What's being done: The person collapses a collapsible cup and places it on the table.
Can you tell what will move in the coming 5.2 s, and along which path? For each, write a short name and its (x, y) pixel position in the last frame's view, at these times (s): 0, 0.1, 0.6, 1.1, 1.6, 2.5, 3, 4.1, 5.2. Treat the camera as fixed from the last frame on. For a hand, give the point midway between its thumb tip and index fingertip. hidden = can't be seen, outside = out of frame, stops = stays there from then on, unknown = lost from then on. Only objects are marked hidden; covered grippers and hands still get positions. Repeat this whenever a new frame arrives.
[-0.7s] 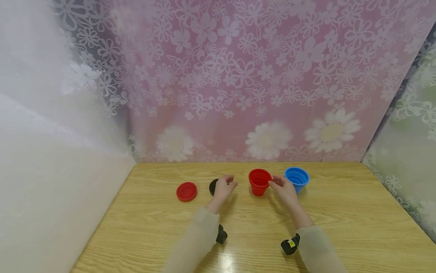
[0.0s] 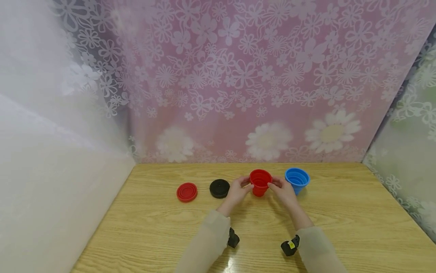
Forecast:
red collapsible cup: (260, 183) (260, 183) (257, 182) (253, 183) (250, 187) (248, 192) (249, 192) (247, 195) (249, 190)
left hand: (257, 180) (257, 181) (251, 180) (248, 181) (245, 179) (243, 181) (246, 179) (248, 183) (245, 179)
right hand: (274, 180) (274, 180) (271, 181) (266, 182) (264, 181) (261, 181) stops

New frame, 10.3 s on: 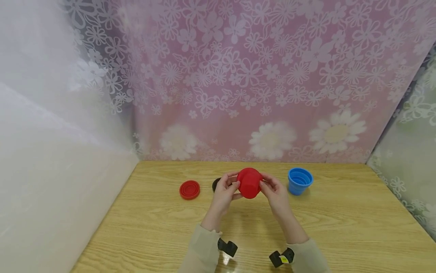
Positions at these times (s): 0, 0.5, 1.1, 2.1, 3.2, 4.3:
red collapsible cup: (249, 183) (249, 189) (251, 191) stops

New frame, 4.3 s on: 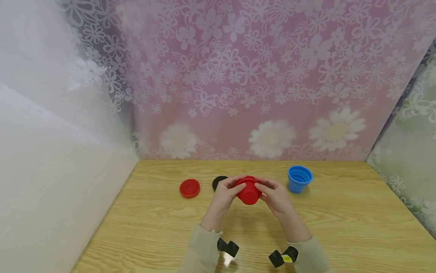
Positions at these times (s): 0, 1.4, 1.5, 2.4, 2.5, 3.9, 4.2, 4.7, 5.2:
red collapsible cup: (249, 190) (249, 190) (249, 190) (250, 186) (249, 186) (251, 190) (252, 190) (244, 180) (247, 183)
left hand: (250, 179) (250, 181) (250, 181) (248, 181) (248, 180) (246, 185) (247, 181) (240, 173) (242, 176)

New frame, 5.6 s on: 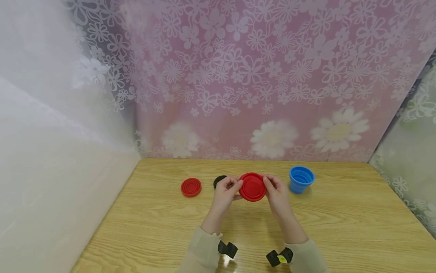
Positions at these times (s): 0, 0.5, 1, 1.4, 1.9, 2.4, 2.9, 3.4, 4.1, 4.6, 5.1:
left hand: (246, 183) (246, 175) (248, 178) (250, 181) (251, 182) (249, 181) (248, 180) (247, 183) (241, 178) stops
right hand: (266, 176) (261, 175) (258, 178) (256, 181) (255, 182) (255, 183) (256, 182) (263, 178) stops

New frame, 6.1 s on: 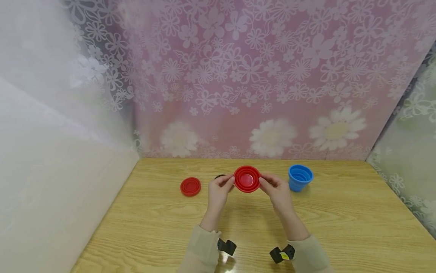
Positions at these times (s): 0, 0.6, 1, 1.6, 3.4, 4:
red collapsible cup: (247, 179) (253, 175) (255, 174) (255, 181) stops
left hand: (239, 176) (246, 175) (251, 174) (252, 181) (286, 178) (297, 178)

